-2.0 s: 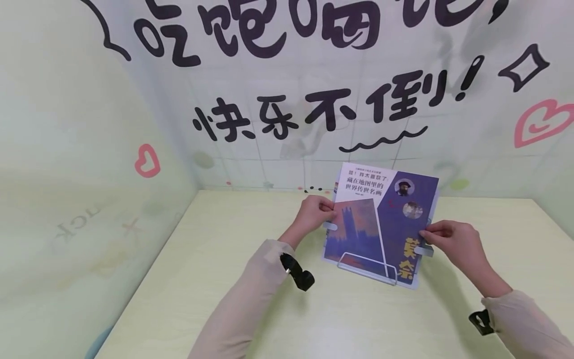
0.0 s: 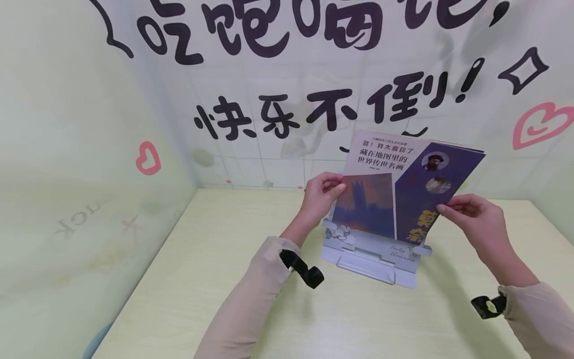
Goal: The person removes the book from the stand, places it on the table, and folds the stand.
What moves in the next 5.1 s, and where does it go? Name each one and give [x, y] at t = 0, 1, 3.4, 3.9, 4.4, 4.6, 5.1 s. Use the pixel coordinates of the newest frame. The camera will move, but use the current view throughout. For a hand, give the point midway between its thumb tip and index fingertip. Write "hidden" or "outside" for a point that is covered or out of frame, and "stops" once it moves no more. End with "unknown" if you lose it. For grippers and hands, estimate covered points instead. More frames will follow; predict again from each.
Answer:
purple and white art book: [401, 189] [465, 211] [538, 313] [537, 316] [522, 311] stops
left hand: [336, 182] [393, 213] [450, 307] [444, 303] [423, 276] [406, 260] [344, 220]
right hand: [433, 207] [510, 216] unknown

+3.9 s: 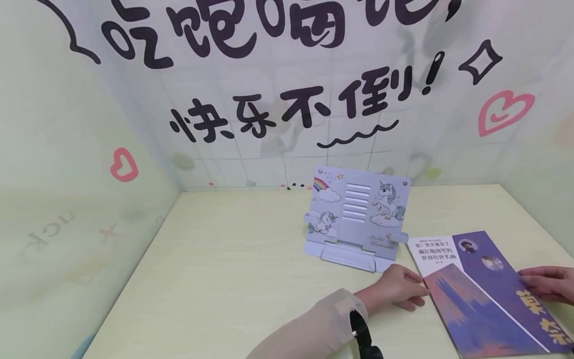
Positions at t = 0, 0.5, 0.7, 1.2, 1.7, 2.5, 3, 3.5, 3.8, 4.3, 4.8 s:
purple and white art book: [485, 289] [461, 284] stops
light blue unicorn book stand: [356, 217] [356, 217] [356, 217] [356, 217] [350, 219] [336, 220] [325, 219] [316, 218] [313, 219] stops
left hand: [419, 287] [398, 264] [381, 249] [322, 215] [303, 200] [296, 208] [292, 216] [293, 218] [294, 224] stops

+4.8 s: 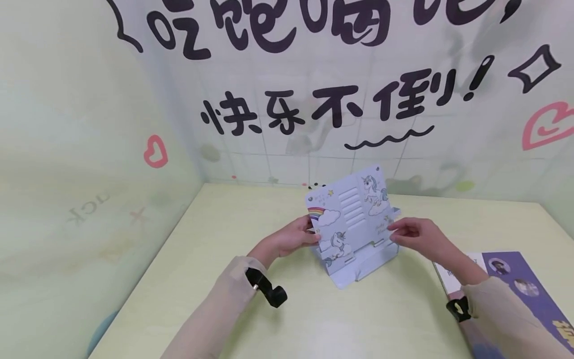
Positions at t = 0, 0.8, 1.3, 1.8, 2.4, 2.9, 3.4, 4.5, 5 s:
light blue unicorn book stand: [353, 224] [353, 224] [351, 224] [345, 228] [343, 238] [343, 243] [343, 243] [352, 247] [366, 246]
right hand: [382, 234] [368, 250] [368, 249] [366, 243] [364, 238] [365, 236] [348, 257] [354, 264] [372, 260]

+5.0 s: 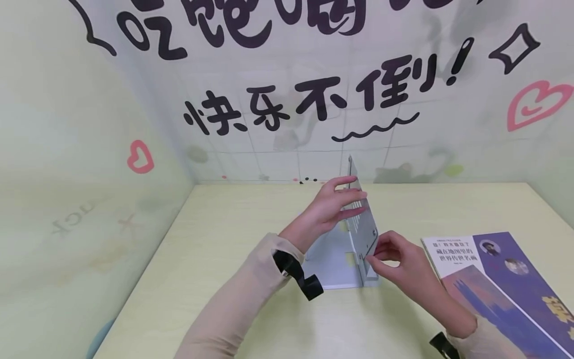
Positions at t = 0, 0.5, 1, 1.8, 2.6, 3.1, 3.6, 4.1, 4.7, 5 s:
light blue unicorn book stand: [354, 239] [357, 237] [354, 236] [353, 236] [354, 236] [354, 237] [350, 239] [336, 240] [320, 236] [317, 239]
left hand: [352, 185] [355, 188] [316, 210] [315, 243] [327, 252] [326, 251] [346, 205] [322, 201] [278, 225] [270, 236]
right hand: [361, 253] [366, 253] [365, 253] [365, 254] [364, 253] [364, 253] [359, 255] [338, 259] [308, 272] [302, 277]

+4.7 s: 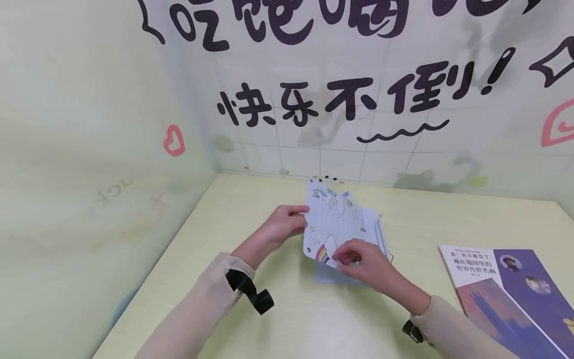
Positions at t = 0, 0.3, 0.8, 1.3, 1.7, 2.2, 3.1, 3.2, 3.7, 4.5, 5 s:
light blue unicorn book stand: [341, 231] [337, 234] [337, 239] [337, 241] stops
left hand: [300, 217] [291, 227] [287, 242] stops
right hand: [327, 264] [320, 268] [315, 274] [312, 274] [329, 253] [382, 251] [379, 258] [378, 258] [373, 259] [368, 261] [365, 263]

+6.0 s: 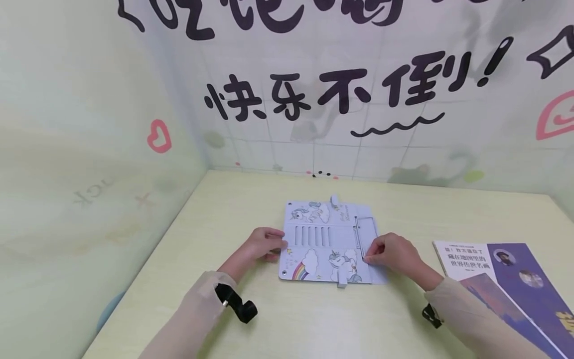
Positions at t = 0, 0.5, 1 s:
left hand: [278, 239] [301, 213] [320, 197]
right hand: [360, 260] [351, 281] [339, 294]

